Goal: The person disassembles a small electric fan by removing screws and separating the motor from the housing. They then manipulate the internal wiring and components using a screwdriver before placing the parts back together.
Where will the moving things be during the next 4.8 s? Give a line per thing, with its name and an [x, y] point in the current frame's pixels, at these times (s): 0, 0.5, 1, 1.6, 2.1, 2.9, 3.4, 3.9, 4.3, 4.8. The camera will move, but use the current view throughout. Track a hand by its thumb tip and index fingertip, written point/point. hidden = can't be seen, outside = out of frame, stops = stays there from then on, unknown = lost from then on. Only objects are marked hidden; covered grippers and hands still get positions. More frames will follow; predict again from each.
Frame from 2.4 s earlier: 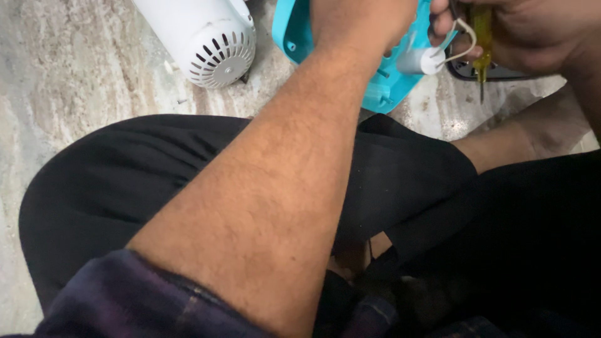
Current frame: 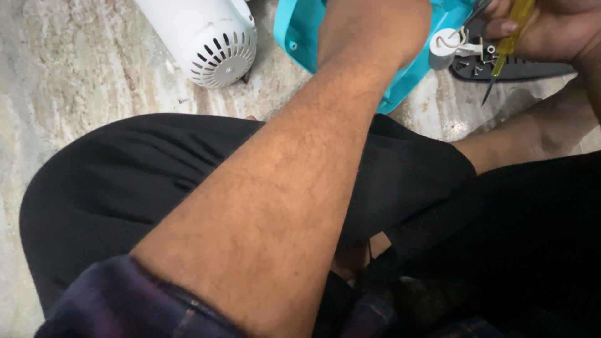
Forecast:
teal fan base housing: [380, 42] [334, 33] [397, 8] [389, 9] [366, 12] [352, 19] [362, 19] [399, 40] [399, 35] [381, 27]
white cylindrical capacitor with wires: [443, 47] [454, 62] [468, 82] [533, 114] [533, 123] [441, 78] [437, 74] [428, 79] [436, 67] [425, 66]
yellow screwdriver: [508, 42] [500, 46] [558, 85] hidden hidden [564, 80] [521, 75] [499, 81] [513, 65] [519, 63]
left hand: outside/[399, 15] [488, 5]/[466, 20] [457, 27]/[457, 45] [436, 9]/[445, 30] [420, 4]/[431, 13] [465, 5]/[470, 24] outside/[447, 9] outside outside/[435, 6] outside/[438, 9]
right hand: outside outside [455, 7]/[453, 68] [476, 99]/[485, 102] [491, 112]/[499, 110] [468, 42]/[459, 47] outside/[469, 18] outside/[463, 9] outside outside

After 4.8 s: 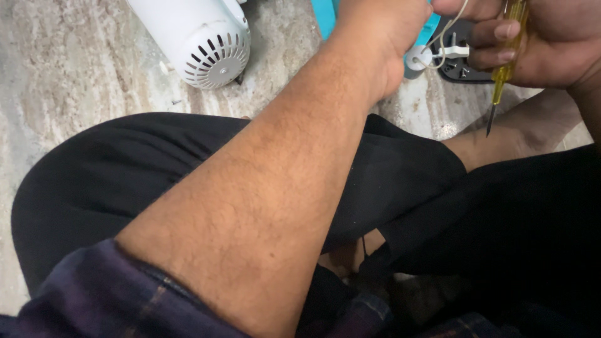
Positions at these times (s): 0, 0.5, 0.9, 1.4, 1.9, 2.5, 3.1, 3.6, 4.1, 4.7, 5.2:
teal fan base housing: [376, 23] [366, 20] [340, 25] [334, 21] [335, 20] [333, 19] [360, 9] [373, 6] [367, 5] [368, 4] [363, 7]
white cylindrical capacitor with wires: [417, 60] [420, 49] hidden hidden hidden hidden [437, 103] [445, 111] stops
yellow screwdriver: [505, 58] [510, 55] [515, 51] [509, 51] [505, 64] [509, 66] [570, 91] [483, 74] [475, 85] [482, 80] [504, 84]
left hand: outside/[429, 6] outside/[428, 9] outside/[446, 21] outside/[443, 17] outside/[438, 24] [435, 16]/[429, 23] [415, 27]/[422, 37] [399, 19]/[403, 29] [399, 1]/[409, 33] [410, 21]/[411, 34] [399, 6]/[405, 26]
right hand: outside outside outside outside outside/[468, 9] [449, 5]/[455, 20] [479, 38]/[488, 50] outside/[434, 17] [419, 28]/[414, 41] [426, 44]/[427, 63] [431, 61]/[439, 71]

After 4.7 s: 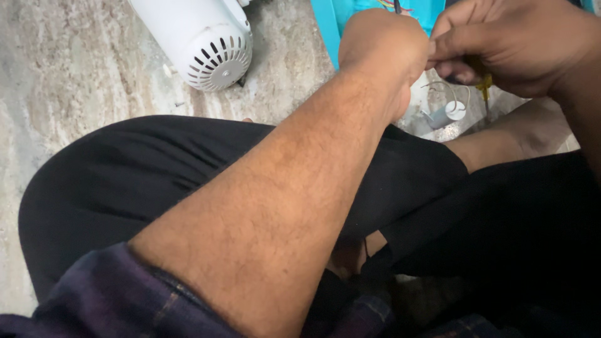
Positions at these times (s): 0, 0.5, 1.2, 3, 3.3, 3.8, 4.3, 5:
white fan motor: [195, 36] [195, 36] [195, 36] [195, 36] [200, 45] [194, 36] [224, 13] outside
teal fan base housing: [371, 9] [366, 12] [377, 41] hidden [566, 29] outside outside outside
yellow screwdriver: [485, 84] [507, 88] hidden hidden hidden hidden hidden hidden
left hand: [412, 26]/[414, 38] [401, 12]/[407, 31] outside [283, 24]/[244, 15] [209, 13]/[171, 23] [217, 26]/[202, 44] [253, 49]/[167, 13] [275, 68]/outside
right hand: [428, 49]/[429, 67] [434, 65]/[442, 75] [451, 27]/[457, 17] unknown

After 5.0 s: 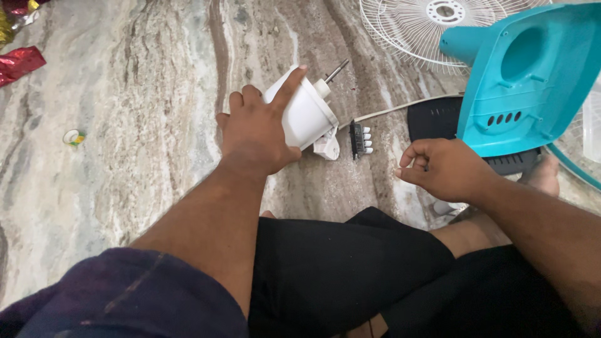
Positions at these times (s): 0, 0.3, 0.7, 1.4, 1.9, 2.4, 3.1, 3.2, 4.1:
white fan motor: [296, 113] [308, 128] [310, 112] [319, 113] [302, 114] [277, 113] [250, 126] [249, 130] [219, 138]
left hand: [296, 159]/[302, 68] [307, 168]/[305, 82] [299, 152]/[287, 79] [331, 150]/[303, 76] [313, 140]/[270, 77] [283, 96]/[237, 97] [209, 93]/[209, 117] [199, 104]/[208, 121] [286, 110]/[250, 80]
right hand: [397, 174]/[409, 169] [395, 175]/[407, 169] [397, 174]/[405, 169] [395, 174]/[406, 171] [394, 176]/[406, 172] [395, 175]/[405, 171] [396, 179]/[406, 175] [397, 180]/[406, 174] [413, 144]/[421, 141]

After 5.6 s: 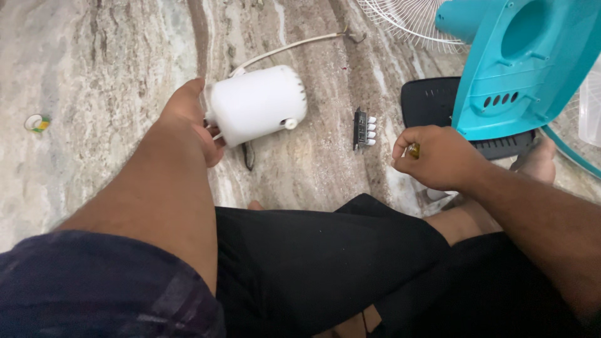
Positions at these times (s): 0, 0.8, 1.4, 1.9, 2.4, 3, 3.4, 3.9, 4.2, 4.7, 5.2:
white fan motor: [255, 104] [275, 90] [183, 85] [186, 78] [186, 81] [183, 81] [186, 84] [185, 86] stops
teal fan base housing: [521, 59] [521, 59] [521, 59] [521, 59] [521, 59] [521, 59] [521, 59] [521, 59] [521, 59] [513, 53] [528, 42]
yellow screwdriver: [413, 150] [408, 150] [409, 151] [407, 152] [406, 155] [406, 150] [406, 152] [402, 140] [402, 136] [483, 95] [496, 88]
left hand: [197, 85]/[208, 108] [206, 103]/[213, 98] [165, 112]/[174, 112] [206, 103]/[216, 108] [215, 83]/[217, 114] [232, 87]/[232, 113] [253, 94]/[242, 115] [272, 105]/[251, 114] [270, 106]/[241, 112] [273, 99]/[245, 106] [275, 104]/[246, 108]
right hand: [400, 164]/[402, 161] [393, 165]/[396, 162] [391, 166]/[396, 162] [389, 167]/[395, 164] [390, 171]/[395, 167] [391, 165]/[395, 161] [390, 167]/[395, 163] [390, 150]/[387, 145] [383, 143]/[385, 141] [448, 107]/[494, 95] [479, 92]/[499, 84]

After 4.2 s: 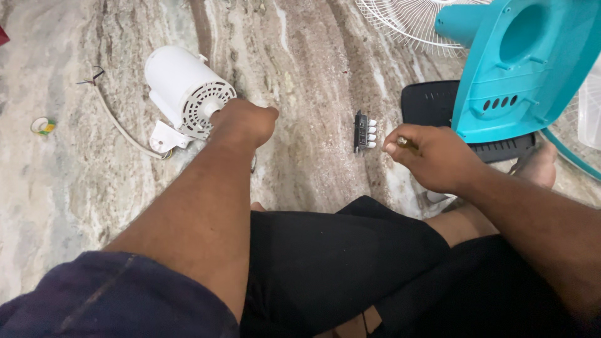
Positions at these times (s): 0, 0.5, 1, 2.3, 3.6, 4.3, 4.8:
white fan motor: [190, 90] [190, 92] [191, 93] [157, 99] stops
teal fan base housing: [519, 62] [521, 63] [537, 52] outside [294, 10] [292, 64] [290, 68]
yellow screwdriver: [407, 143] [488, 102] [501, 96] outside [504, 127] [387, 169] [406, 146]
black switch block with white buttons: [364, 132] [364, 132] [364, 132] [364, 132] [364, 132] [364, 132] [386, 117]
left hand: [274, 110]/[245, 116] [277, 103]/[249, 110] [280, 109]/[250, 112] [301, 39]/[293, 70] [249, 87]/[257, 96] [273, 88]/[292, 99] [310, 91]/[313, 104]
right hand: [388, 149]/[389, 147] [453, 114]/[499, 102] [484, 100]/[504, 91] outside [479, 144]/[491, 140] [377, 182]/[363, 141] [397, 150]/[394, 129]

